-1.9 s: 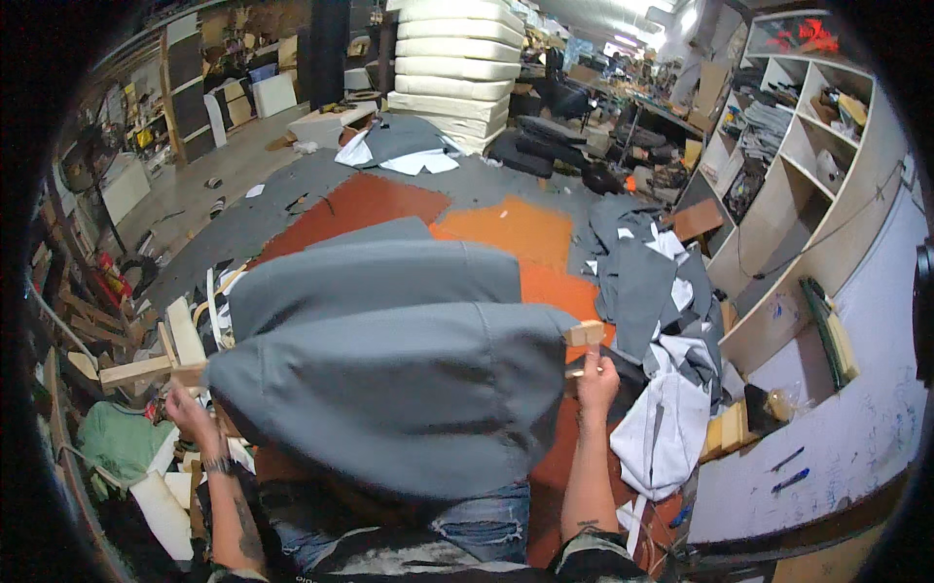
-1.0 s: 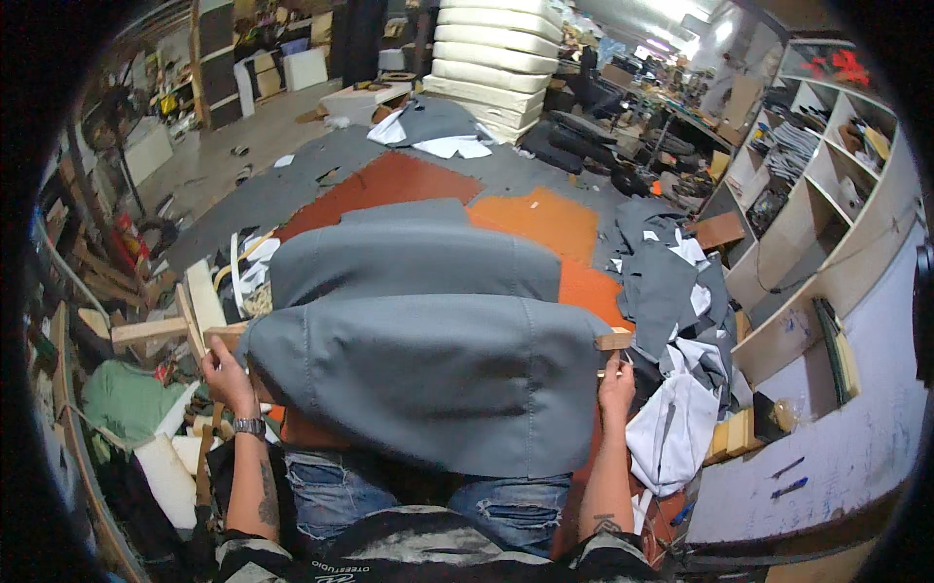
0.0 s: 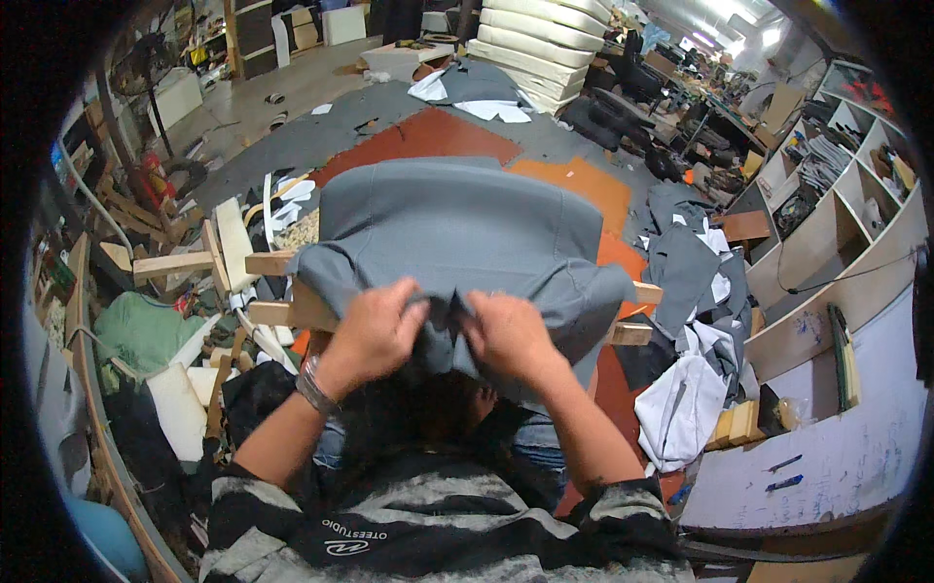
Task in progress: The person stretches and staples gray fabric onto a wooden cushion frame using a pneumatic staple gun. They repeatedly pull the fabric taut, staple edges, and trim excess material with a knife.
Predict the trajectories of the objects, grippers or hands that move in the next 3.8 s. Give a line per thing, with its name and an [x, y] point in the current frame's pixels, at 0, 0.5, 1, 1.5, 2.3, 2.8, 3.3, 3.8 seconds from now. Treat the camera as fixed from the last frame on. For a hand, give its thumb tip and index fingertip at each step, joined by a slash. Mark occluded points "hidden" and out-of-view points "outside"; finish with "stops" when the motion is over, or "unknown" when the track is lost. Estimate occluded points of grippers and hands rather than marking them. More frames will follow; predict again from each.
gray upholstered wooden cushion frame: [460, 262] [456, 268] [481, 257] [488, 251] [485, 258] [500, 257] [498, 271] [482, 271]
left hand: [423, 305]/[411, 306] [415, 390]/[397, 389] [485, 317]/[479, 287] [522, 313]/[521, 272] [519, 307]/[519, 267] [518, 304]/[517, 265] [520, 347]/[525, 293] [527, 340]/[532, 285]
right hand: [461, 320]/[478, 312] [479, 381]/[477, 377] [460, 393]/[456, 387] [610, 312]/[631, 311] [602, 301]/[594, 309] [596, 308]/[582, 314] [592, 337]/[581, 344] [598, 326]/[586, 330]

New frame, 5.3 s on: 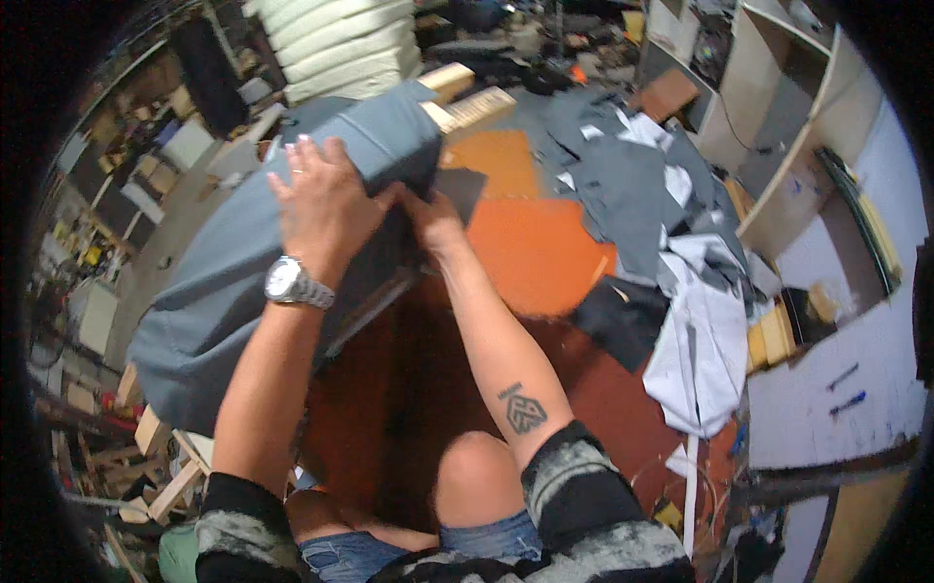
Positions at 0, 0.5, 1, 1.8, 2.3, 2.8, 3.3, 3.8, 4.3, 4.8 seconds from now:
gray upholstered wooden cushion frame: [285, 255] [317, 265] [348, 275] [273, 247] [273, 250] [290, 268] [346, 364] [332, 424] [314, 418] [301, 415]
yellow pneumatic staple gun: [613, 569] [613, 569] [655, 523] [402, 222] [473, 269] hidden hidden hidden hidden hidden
right hand: [391, 183]/[394, 185] [623, 490]/[642, 478] [640, 526]/[663, 518] [475, 228]/[481, 232] [494, 279]/[506, 278] [373, 327]/[380, 285] [465, 415]/[465, 381] [516, 446]/[524, 424] [375, 508]/[330, 494] [365, 510]/[316, 490]

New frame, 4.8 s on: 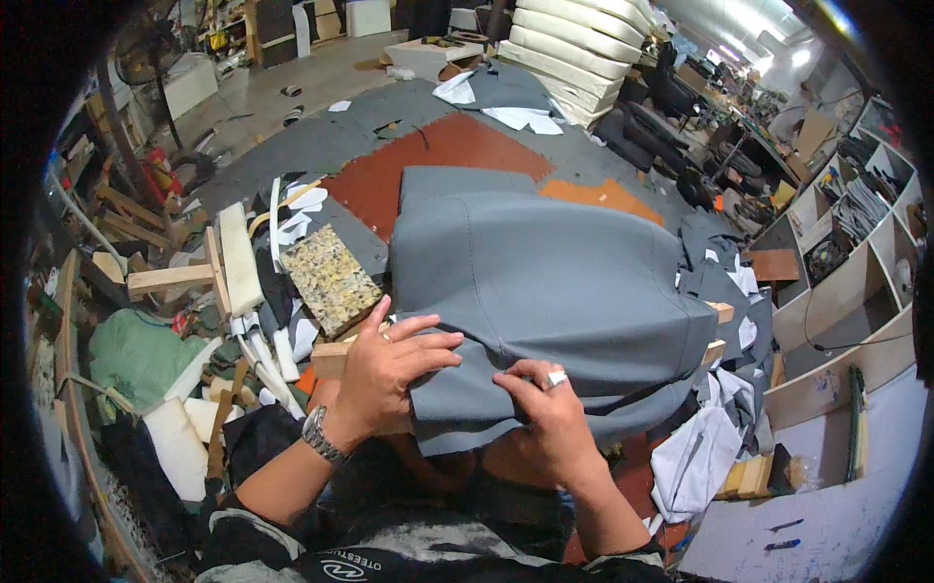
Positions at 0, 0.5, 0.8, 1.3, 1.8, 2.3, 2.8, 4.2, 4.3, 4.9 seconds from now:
gray upholstered wooden cushion frame: [543, 303] [532, 310] [536, 331] [544, 342] [542, 368] [538, 325] [513, 185] [563, 157] [545, 155] [538, 146]
yellow pneumatic staple gun: hidden hidden hidden [603, 452] [603, 452] [603, 452] [603, 452] [599, 453] [600, 445] [650, 208]
left hand: [440, 379]/[454, 359] [418, 393]/[418, 378] [386, 410]/[417, 403] [389, 416]/[412, 410] [407, 413]/[442, 391] [406, 380]/[417, 371] [333, 227]/[344, 187] [483, 123]/[493, 75] [455, 127]/[463, 76] [463, 135]/[468, 85]
right hand: [519, 415]/[502, 373] [508, 448]/[487, 407] [518, 483]/[494, 456] [513, 480]/[492, 455] [496, 495]/[490, 483] [468, 474]/[466, 466] [392, 243]/[388, 222] [577, 451]/[585, 458] [591, 433]/[593, 439] [641, 202]/[637, 210]

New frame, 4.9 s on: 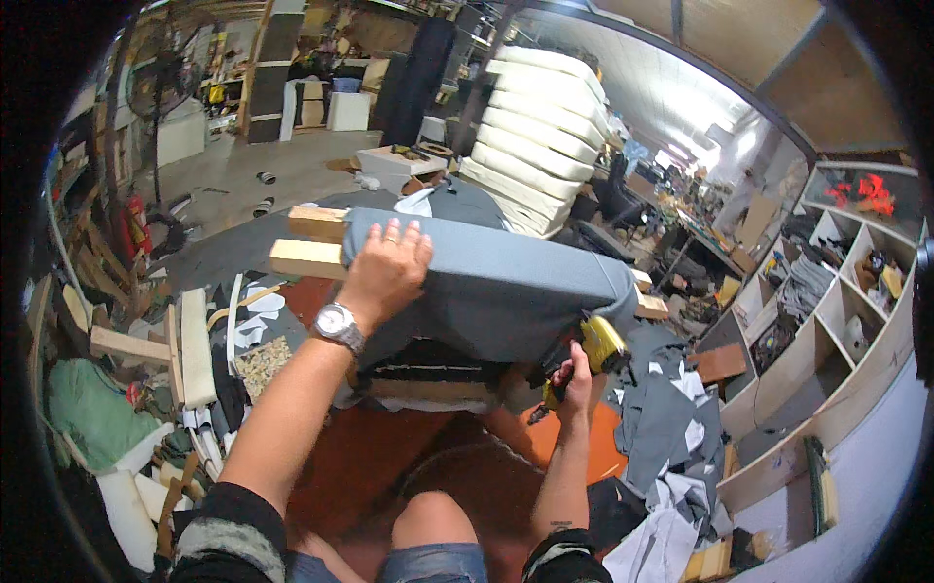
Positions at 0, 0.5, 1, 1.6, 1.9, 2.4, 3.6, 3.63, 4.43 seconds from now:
gray upholstered wooden cushion frame: [482, 299] [475, 300] [479, 288] [457, 297] [459, 297] [468, 296] [445, 446] [443, 451] [381, 491]
yellow pneumatic staple gun: [584, 357] [529, 348] [459, 333] [434, 337] [417, 344] [426, 354] [680, 562] [696, 569] [454, 577]
left hand: [413, 283]/[421, 235] [424, 259]/[425, 239] [424, 258]/[431, 236] [341, 278]/[331, 243] [340, 272]/[337, 250] [357, 254]/[342, 247] [321, 498]/[300, 460] [320, 520]/[301, 487] [273, 556]/[223, 522]
right hand: [577, 347]/[573, 355] [513, 337]/[511, 344] [435, 339]/[439, 335] [413, 340]/[417, 338] [394, 345]/[403, 347] [397, 356]/[408, 350] [663, 554]/[663, 553] [684, 560]/[681, 563] outside/[469, 556]

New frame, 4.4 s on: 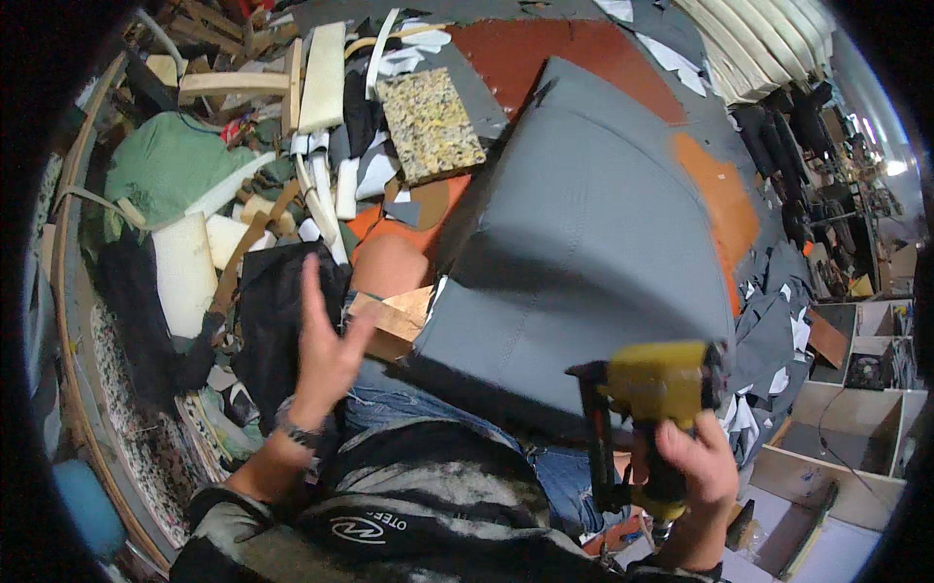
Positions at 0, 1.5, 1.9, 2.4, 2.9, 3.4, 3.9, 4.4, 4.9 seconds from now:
gray upholstered wooden cushion frame: [584, 255] [635, 287] [648, 315] [642, 314] [619, 301] [674, 324] [656, 324] [692, 295] [702, 289]
yellow pneumatic staple gun: [649, 415] [700, 434] [673, 536] [696, 465] [692, 424] [682, 491] [570, 475] stops
left hand: [372, 313]/[314, 260] [407, 301]/[408, 254] [626, 436]/[656, 407] [645, 437]/[676, 422] [648, 434]/[676, 425] [609, 436]/[644, 407] [419, 330]/[413, 282] [457, 127]/[457, 102] [459, 73]/[461, 58]
right hand: [658, 439]/[645, 386] [706, 426]/[697, 432] [681, 532]/[677, 531] [709, 472]/[704, 464] [705, 424]/[700, 442] [689, 485]/[683, 485] [657, 462]/[648, 458] [743, 427]/[735, 411] [710, 410]/[715, 412]

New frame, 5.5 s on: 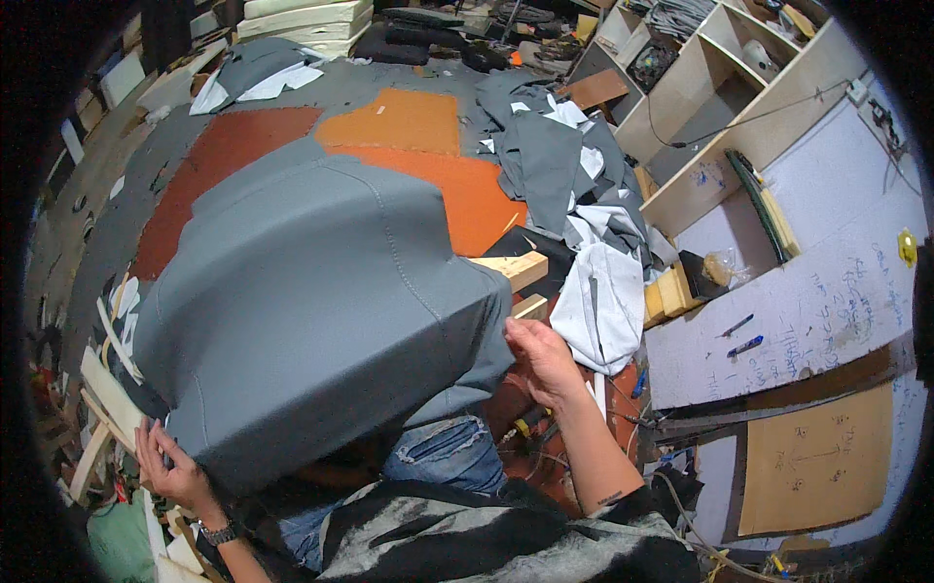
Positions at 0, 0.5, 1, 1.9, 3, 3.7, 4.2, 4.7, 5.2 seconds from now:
gray upholstered wooden cushion frame: [321, 313] [338, 308] [353, 314] [353, 322] [330, 324] [314, 315] [326, 321] stops
yellow pneumatic staple gun: [528, 423] [528, 423] [528, 423] [539, 412] [507, 411] [573, 360] [578, 266] [554, 240] [534, 242]
left hand: [156, 433]/[151, 420] [421, 352]/[416, 314] [486, 348]/[470, 288] [467, 345]/[469, 292] [478, 338]/[482, 298] [488, 383]/[490, 336] [197, 488]/[186, 470] [216, 504]/[212, 485] [216, 496]/[211, 479]
right hand: [510, 320]/[506, 331] [501, 328]/[506, 340] [500, 361]/[502, 364] [512, 417]/[553, 414] [514, 382]/[495, 401] [563, 363]/[564, 356] [577, 279]/[588, 283] [543, 246]/[561, 255] [516, 243]/[545, 262]

